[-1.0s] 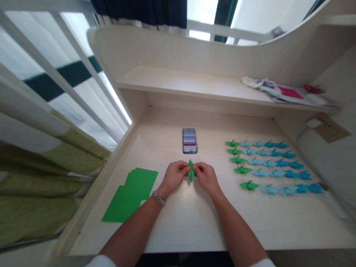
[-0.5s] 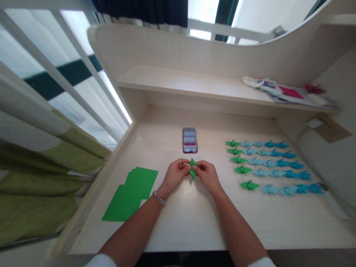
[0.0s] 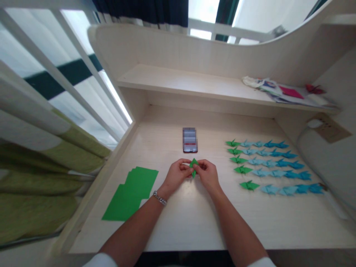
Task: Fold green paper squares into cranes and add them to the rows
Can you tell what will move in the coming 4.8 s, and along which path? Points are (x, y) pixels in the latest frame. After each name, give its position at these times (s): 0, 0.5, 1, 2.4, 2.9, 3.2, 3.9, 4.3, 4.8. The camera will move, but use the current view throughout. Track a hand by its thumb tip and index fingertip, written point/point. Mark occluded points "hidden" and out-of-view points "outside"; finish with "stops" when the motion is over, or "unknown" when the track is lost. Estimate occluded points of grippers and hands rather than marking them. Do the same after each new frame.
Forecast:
left hand: (195, 170)/(192, 164) (197, 173)/(194, 167) (196, 172)/(196, 176) (191, 169)/(191, 166) (196, 171)/(194, 172) (195, 172)/(193, 175) (193, 169)/(193, 175) (191, 166)/(191, 170) (194, 170)/(193, 167)

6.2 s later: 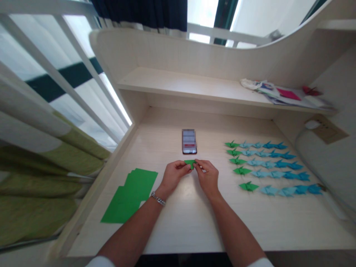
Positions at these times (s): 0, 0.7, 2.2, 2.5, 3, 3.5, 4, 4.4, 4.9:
green origami crane: (191, 164) (192, 165) (191, 171) (192, 172) (192, 173) (193, 176) (191, 171) (189, 167) (187, 170)
left hand: (191, 167)/(190, 168) (191, 168)/(191, 166) (190, 167)/(190, 166) (190, 167)/(190, 166) (191, 167)/(189, 165) (193, 171)/(189, 165) (192, 170)/(188, 164) (190, 168)/(186, 161) (188, 163)/(187, 167)
right hand: (197, 165)/(194, 160) (193, 169)/(193, 167) (192, 167)/(191, 165) (193, 167)/(192, 166) (192, 167)/(194, 165) (193, 167)/(192, 167) (192, 166)/(192, 170) (190, 169)/(191, 171) (186, 173)/(188, 178)

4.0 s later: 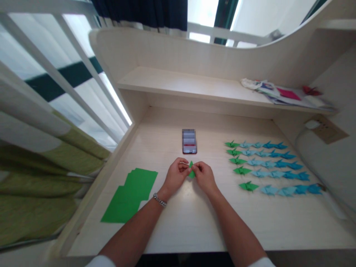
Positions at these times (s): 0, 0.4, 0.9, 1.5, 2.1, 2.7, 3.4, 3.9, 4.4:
green origami crane: (191, 171) (189, 167) (187, 170) (187, 167) (184, 167) (186, 165) (190, 162) stops
left hand: (192, 170)/(188, 163) (190, 168)/(185, 161) (188, 163)/(187, 167) (187, 162)/(187, 167) (187, 162)/(186, 167) (190, 167)/(189, 162) stops
right hand: (192, 166)/(192, 169) (190, 168)/(191, 171) (186, 173)/(187, 177) (187, 171)/(188, 178) (200, 159)/(197, 156) (196, 142)/(195, 139) (194, 166)/(192, 160) (193, 166)/(193, 161) (193, 167)/(191, 166)

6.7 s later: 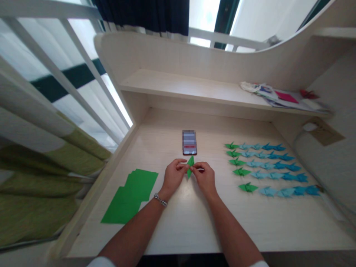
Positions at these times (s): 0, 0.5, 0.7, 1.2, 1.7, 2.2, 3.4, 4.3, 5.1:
left hand: (190, 166)/(187, 162) (192, 169)/(194, 166) (190, 168)/(189, 162) (191, 169)/(189, 162) (191, 170)/(189, 163) (192, 172)/(193, 168) (192, 170)/(186, 165) stops
right hand: (193, 168)/(193, 167) (194, 165)/(195, 164) (195, 165)/(195, 163) (195, 166)/(196, 162) (194, 170)/(194, 166) (197, 169)/(195, 168) (193, 169)/(196, 163) (188, 175)/(189, 175) (187, 175)/(188, 175)

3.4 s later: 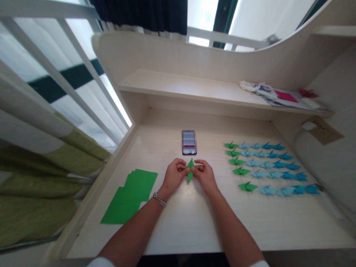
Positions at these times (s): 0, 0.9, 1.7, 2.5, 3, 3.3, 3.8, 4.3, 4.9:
left hand: (191, 170)/(186, 165) (188, 165)/(188, 168) (187, 165)/(186, 166) (187, 163)/(188, 168) (192, 168)/(192, 165) (192, 169)/(192, 166) (192, 170)/(191, 167) (190, 166)/(190, 165) (191, 170)/(189, 164)
right hand: (192, 169)/(196, 163) (187, 175)/(189, 175) (187, 175)/(188, 174) (191, 170)/(191, 167) (197, 165)/(198, 163) (197, 166)/(197, 162) (196, 166)/(197, 163) (196, 166)/(197, 163) (193, 168)/(193, 164)

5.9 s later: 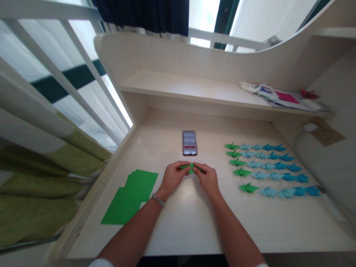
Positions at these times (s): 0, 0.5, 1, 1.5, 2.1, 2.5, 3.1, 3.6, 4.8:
green origami crane: (191, 169) (192, 171) (192, 172) (192, 173) (191, 177) stops
left hand: (191, 168)/(191, 164) (192, 170)/(191, 166) (192, 171)/(192, 169) (192, 172)/(192, 170) stops
right hand: (195, 169)/(193, 164) (195, 170)/(193, 167) (195, 171)/(194, 169) stops

